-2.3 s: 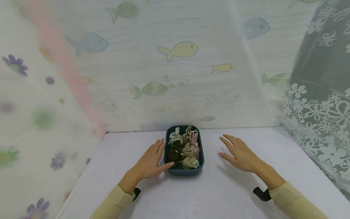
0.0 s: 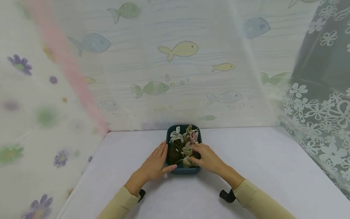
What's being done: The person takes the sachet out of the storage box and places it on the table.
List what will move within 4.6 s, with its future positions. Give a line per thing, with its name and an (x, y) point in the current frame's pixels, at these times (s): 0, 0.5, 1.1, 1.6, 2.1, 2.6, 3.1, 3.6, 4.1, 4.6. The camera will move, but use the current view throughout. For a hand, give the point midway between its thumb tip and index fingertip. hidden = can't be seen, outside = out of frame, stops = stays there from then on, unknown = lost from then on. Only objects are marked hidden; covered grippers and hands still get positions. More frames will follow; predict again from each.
beige sachet with flower decoration: (188, 160) (188, 160) (188, 159) (191, 154) (198, 148) (210, 144) (221, 138) (228, 136) (232, 133) (235, 134)
right hand: (187, 155) (187, 156) (188, 154) (191, 147) (199, 144) (209, 138) (221, 134) (228, 131) (234, 128) (236, 128)

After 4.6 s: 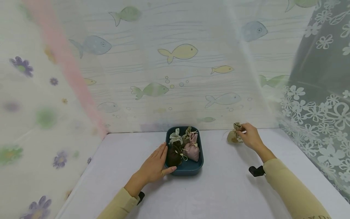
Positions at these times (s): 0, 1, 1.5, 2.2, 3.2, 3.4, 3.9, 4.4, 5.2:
right hand: (235, 130) (239, 133) (235, 140) (214, 146) (188, 152) (184, 153) (179, 151) (175, 153) (178, 148)

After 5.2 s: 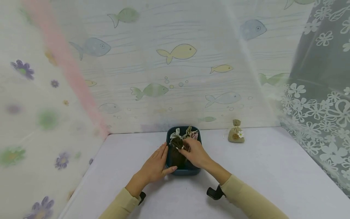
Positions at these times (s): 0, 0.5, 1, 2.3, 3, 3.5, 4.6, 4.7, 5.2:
dark brown sachet: (177, 153) (184, 152) (193, 150) (214, 143) (219, 139) (220, 137) stops
right hand: (178, 148) (183, 146) (193, 144) (215, 137) (220, 134) (222, 132) (223, 133) (224, 132) (228, 134)

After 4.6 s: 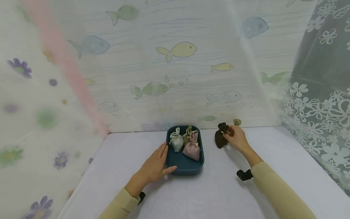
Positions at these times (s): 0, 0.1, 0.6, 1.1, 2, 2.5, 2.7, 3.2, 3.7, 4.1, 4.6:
right hand: (224, 132) (224, 132) (229, 134) (222, 138) (204, 142) (198, 142) (197, 142) (191, 145) stops

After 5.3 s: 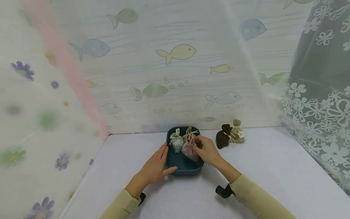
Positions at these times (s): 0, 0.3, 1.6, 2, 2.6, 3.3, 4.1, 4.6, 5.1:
pink satin sachet: (190, 149) (190, 149) (203, 150) (213, 151) (229, 151) (236, 148) (235, 148) (234, 148) (238, 149)
right hand: (190, 144) (191, 143) (206, 144) (215, 145) (232, 144) (240, 142) (238, 141) (239, 143) (241, 145)

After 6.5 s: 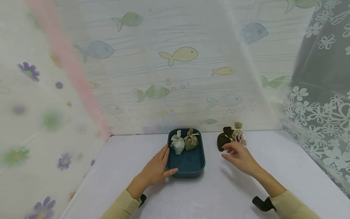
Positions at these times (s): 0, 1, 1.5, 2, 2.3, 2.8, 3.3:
right hand: (221, 152) (200, 142) (195, 139) (193, 140) (192, 141) (191, 140) (191, 138)

